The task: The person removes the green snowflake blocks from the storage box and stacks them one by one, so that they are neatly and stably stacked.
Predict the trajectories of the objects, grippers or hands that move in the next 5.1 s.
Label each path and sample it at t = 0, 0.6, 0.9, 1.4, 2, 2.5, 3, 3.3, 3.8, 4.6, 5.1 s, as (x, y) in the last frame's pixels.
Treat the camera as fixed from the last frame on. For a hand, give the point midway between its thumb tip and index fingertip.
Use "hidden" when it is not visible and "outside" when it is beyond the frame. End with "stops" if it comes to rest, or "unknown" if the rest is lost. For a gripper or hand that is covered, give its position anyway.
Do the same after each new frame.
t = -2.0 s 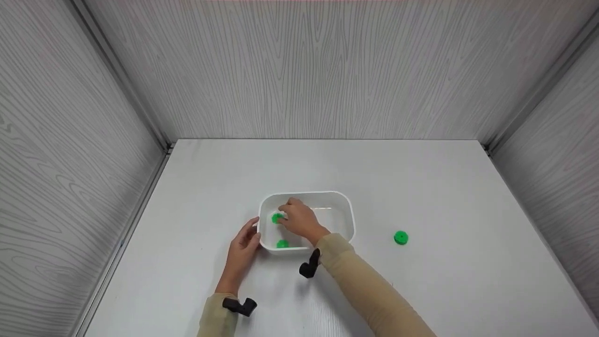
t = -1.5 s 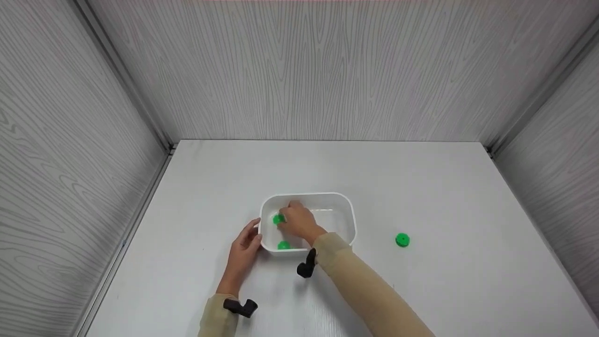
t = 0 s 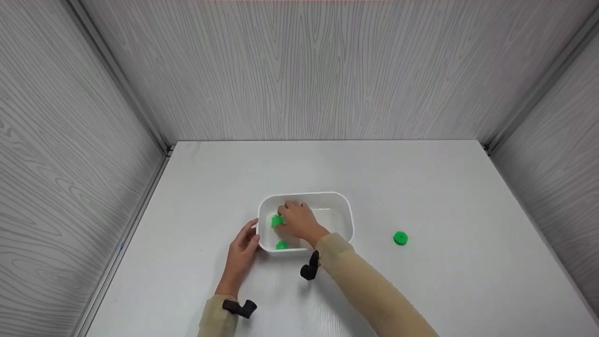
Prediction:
green snowflake block: (277, 221) (288, 219) (294, 217) (304, 216) (322, 219) (343, 221) (366, 231) (377, 236) (398, 237) stops
right hand: (274, 216) (285, 215) (291, 214) (301, 213) (319, 216) (340, 218) (362, 228) (373, 233) (393, 234) (398, 231) (399, 231)

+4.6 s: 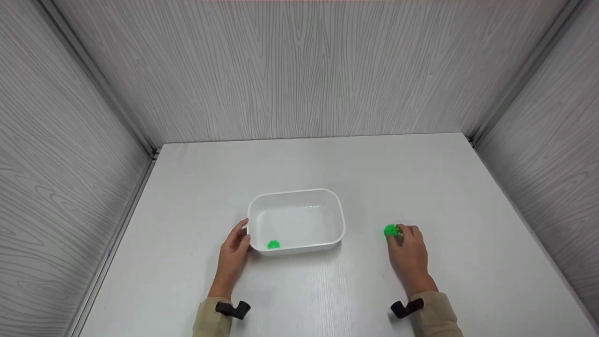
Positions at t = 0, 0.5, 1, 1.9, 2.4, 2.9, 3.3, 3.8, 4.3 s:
right hand: (388, 225) (389, 224) (365, 211) (297, 208) (281, 218) (271, 229) (272, 233) (273, 230) (276, 224)

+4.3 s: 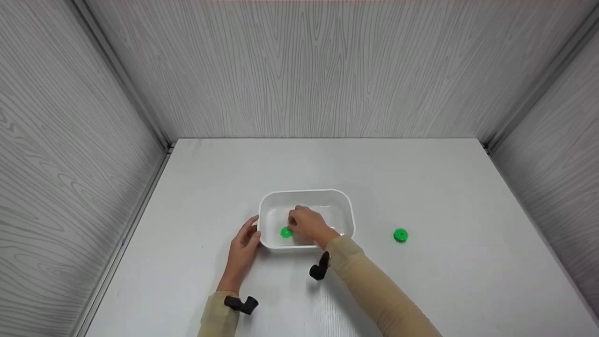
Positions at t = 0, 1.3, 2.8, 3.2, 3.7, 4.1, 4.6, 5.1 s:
green snowflake block: (286, 232) (284, 228) (318, 220) (332, 226) (352, 234) (373, 237) (400, 235) (403, 233)
right hand: (286, 222) (282, 225) (314, 218) (329, 223) (348, 231) (368, 234) (396, 230) (400, 230)

